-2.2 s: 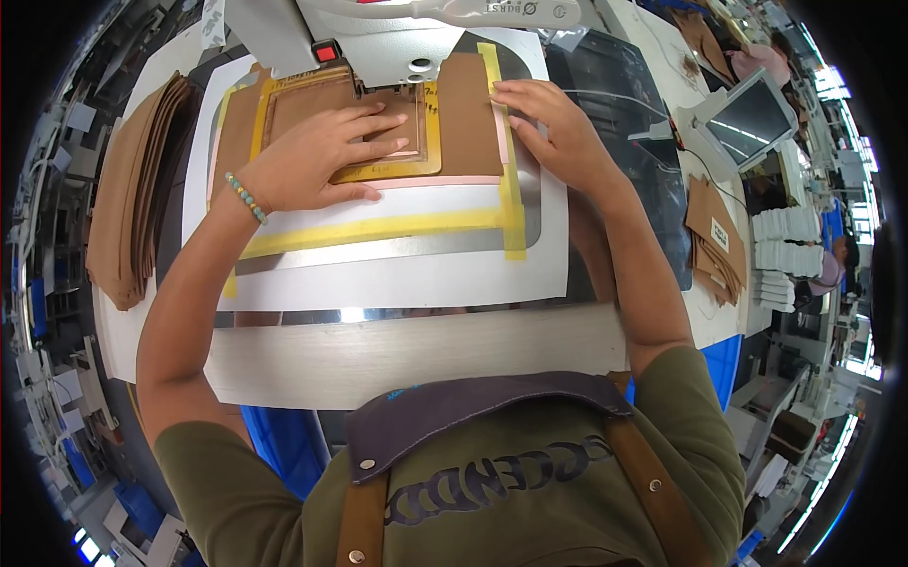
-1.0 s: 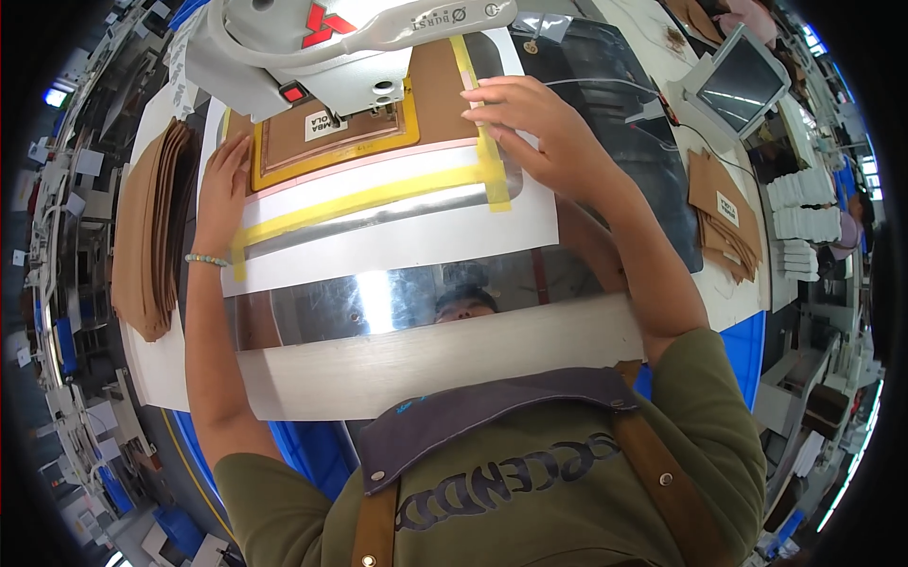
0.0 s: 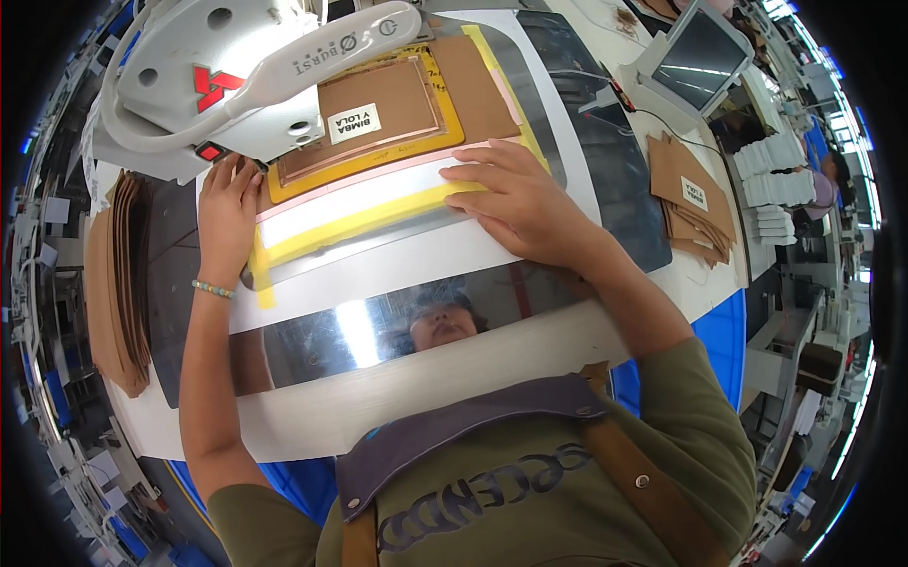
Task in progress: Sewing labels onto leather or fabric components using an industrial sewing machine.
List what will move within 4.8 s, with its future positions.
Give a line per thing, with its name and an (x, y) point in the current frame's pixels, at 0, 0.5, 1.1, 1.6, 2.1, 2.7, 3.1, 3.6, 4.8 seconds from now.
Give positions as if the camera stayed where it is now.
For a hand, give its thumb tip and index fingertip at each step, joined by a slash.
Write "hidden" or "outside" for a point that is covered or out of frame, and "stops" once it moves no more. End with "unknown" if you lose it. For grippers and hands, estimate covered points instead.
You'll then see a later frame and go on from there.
brown leather panel with sewn labeled pocket: (372, 118) (401, 107) (228, 259) (172, 340) (262, 494) stops
left hand: (252, 179)/(251, 161) (281, 167)/(277, 166) (156, 343)/(159, 340) (120, 405)/(126, 411) (236, 540)/(230, 545) (392, 388)/(388, 367) (481, 386)/(479, 362) (494, 364)/(498, 346) (492, 361)/(502, 346)
right hand: (475, 212)/(458, 203) (473, 213)/(453, 206) (478, 213)/(455, 209) (480, 205)/(453, 198) (470, 199)/(441, 191) (571, 264)/(549, 255) (562, 424)/(554, 407) (535, 395)/(525, 374) (531, 385)/(526, 365)

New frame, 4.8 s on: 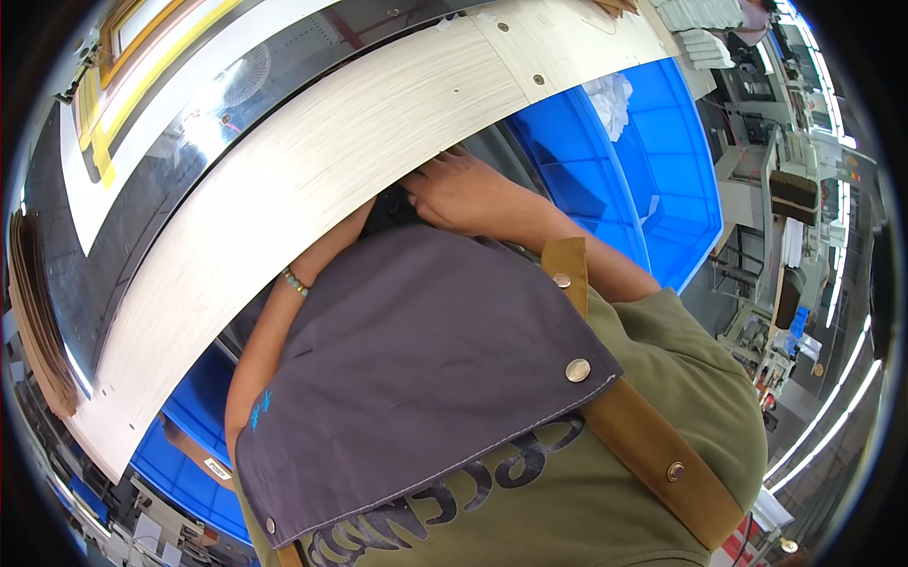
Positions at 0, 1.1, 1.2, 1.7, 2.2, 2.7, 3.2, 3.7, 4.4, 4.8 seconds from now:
stack of white reinforcement strips: hidden hidden hidden hidden hidden hidden (583, 103) (587, 110) outside (222, 76)
left hand: (368, 193)/(372, 170) (355, 193)/(349, 169) (355, 192)/(346, 168) (346, 198)/(335, 168) (354, 201)/(349, 170) (282, 285)/(286, 250) (204, 361)/(223, 311) (196, 264)/(217, 221) (284, 139)/outside (210, 128)/(210, 80)
right hand: (421, 200)/(407, 179) (413, 203)/(406, 186) (413, 203)/(406, 186) (412, 205)/(408, 186) (409, 205)/(389, 183) (614, 109)/(608, 94) (585, 113)/(580, 94) (589, 116)/(590, 108) (508, 10)/outside (249, 67)/(206, 63)

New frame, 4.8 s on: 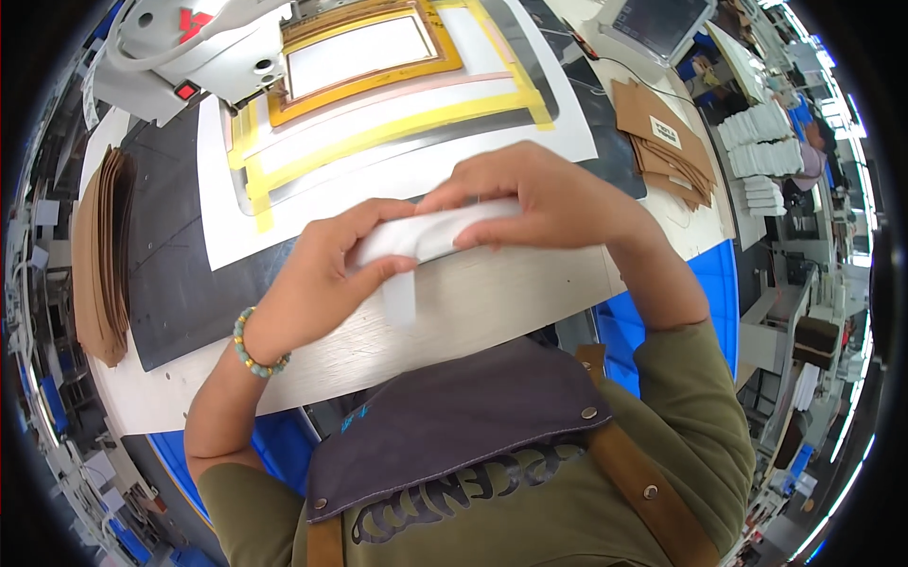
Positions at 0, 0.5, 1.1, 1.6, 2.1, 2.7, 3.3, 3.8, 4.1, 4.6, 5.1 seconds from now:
stack of white reinforcement strips: (433, 231) (389, 177) (359, 186) (386, 177) (423, 164) (429, 172) (431, 181) (376, 119) (372, 126) (371, 128) (363, 131)
left hand: (411, 267)/(412, 216) (318, 215)/(317, 179) (335, 213)/(323, 170) (330, 218)/(329, 177) (363, 200)/(371, 156) (376, 206)/(378, 171) (374, 213)/(394, 185) (289, 155)/(317, 114) (273, 178)/(298, 129) (291, 179)/(289, 142) (298, 171)/(283, 139)
right hand: (466, 249)/(424, 214) (460, 144)/(459, 133) (414, 189)/(380, 164) (451, 173)/(421, 141) (497, 132)/(498, 106) (483, 165)/(488, 150) (494, 186)/(469, 160) (447, 111)/(435, 106) (461, 111)/(441, 96) (451, 120)/(438, 92) (455, 116)/(447, 92)

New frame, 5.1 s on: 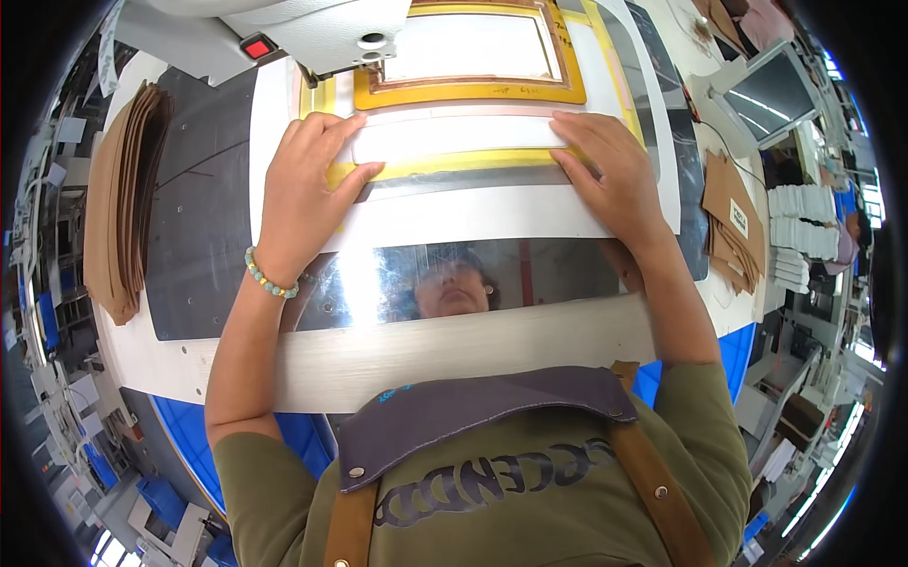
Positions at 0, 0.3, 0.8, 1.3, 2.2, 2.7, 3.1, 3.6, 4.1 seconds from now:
plain brown leather panel: (111, 203) (111, 203) (100, 223) (109, 194) (191, 180) stops
left hand: (373, 166)/(362, 125) (361, 175)/(349, 139) (107, 192)/(104, 189) (105, 176)/(104, 175) (232, 185)/(230, 157) (385, 167)/(377, 132) (378, 167)/(367, 139) (380, 167)/(367, 143) (385, 171)/(367, 145)
right hand: (561, 152)/(561, 125) (556, 149)/(554, 121) (581, 141)/(575, 111) (565, 141)/(562, 113) (440, 154)/(440, 129) (431, 160)/(425, 134) (436, 159)/(437, 136) (422, 141)/(438, 131) (439, 128)/(440, 121)

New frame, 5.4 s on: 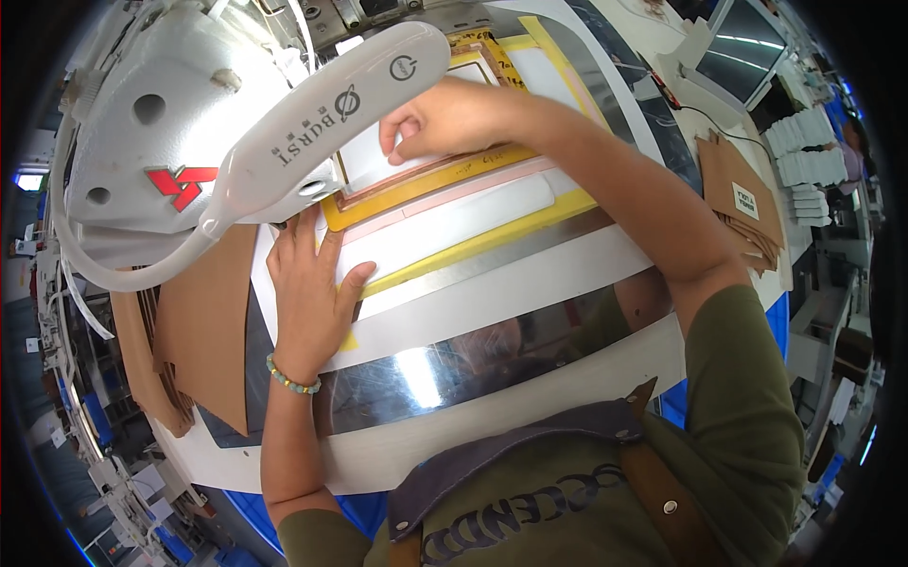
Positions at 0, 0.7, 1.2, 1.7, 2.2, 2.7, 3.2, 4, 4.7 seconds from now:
single white reinforcement strip: (390, 159) (428, 147) (430, 145) (427, 148) (425, 151) (431, 143) (421, 145) (421, 145) hidden
plain brown leather panel: (201, 319) (201, 319) (201, 319) (201, 319) (201, 319) (201, 319) (215, 311) (231, 296) (370, 164)
left hand: (372, 262)/(336, 215) (368, 260)/(335, 211) (363, 258)/(331, 209) (365, 257)/(334, 212) (356, 259)/(331, 213) (316, 279)/(290, 247) (250, 380)/(244, 368) (230, 420)/(222, 409) (245, 272)/(244, 249)
right hand: (401, 161)/(395, 155) (490, 109)/(481, 106) (501, 126)/(487, 118) (503, 119)/(497, 123) (455, 83)/(447, 92) (375, 159)/(371, 160) (321, 274)/(298, 270) (329, 264)/(330, 265) (520, 191)/(519, 189)

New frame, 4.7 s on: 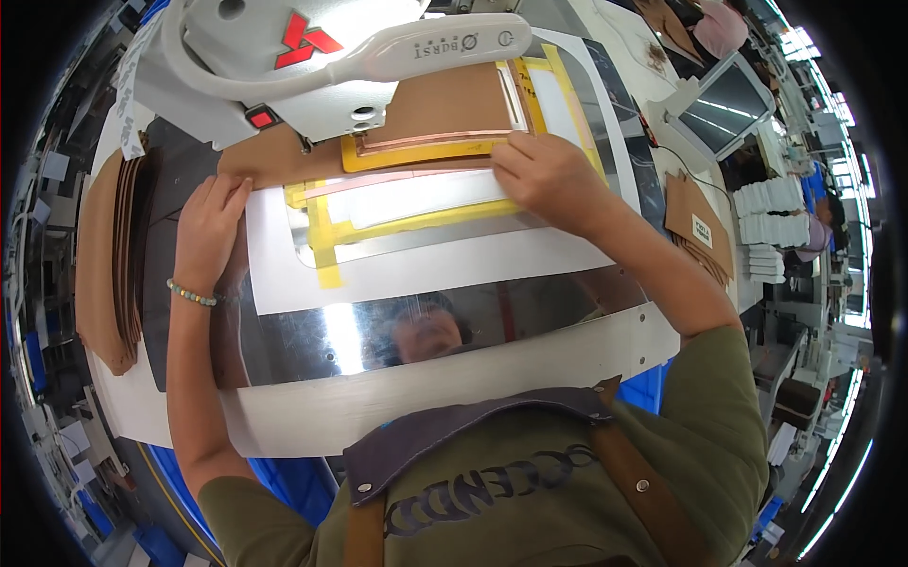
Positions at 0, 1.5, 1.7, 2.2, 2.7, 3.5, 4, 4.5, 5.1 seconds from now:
plain brown leather panel: (390, 128) (451, 116) (443, 115) (434, 113) (447, 118) (474, 118) stops
small brown pocket piece with white label: (698, 224) (698, 224) (698, 224) (698, 224) (698, 224) (698, 224) (702, 229) (693, 223) (450, 97)
left hand: (236, 203)/(243, 180) (299, 211)/(304, 173) (307, 207)/(296, 163) (321, 225)/(310, 180) (305, 218)/(302, 179) (325, 231)/(329, 205) (302, 222)/(304, 192) (266, 229)/(266, 203) (305, 164)/(305, 145)
right hand: (514, 179)/(515, 177) (586, 178)/(580, 143) (586, 182)/(578, 149) unknown

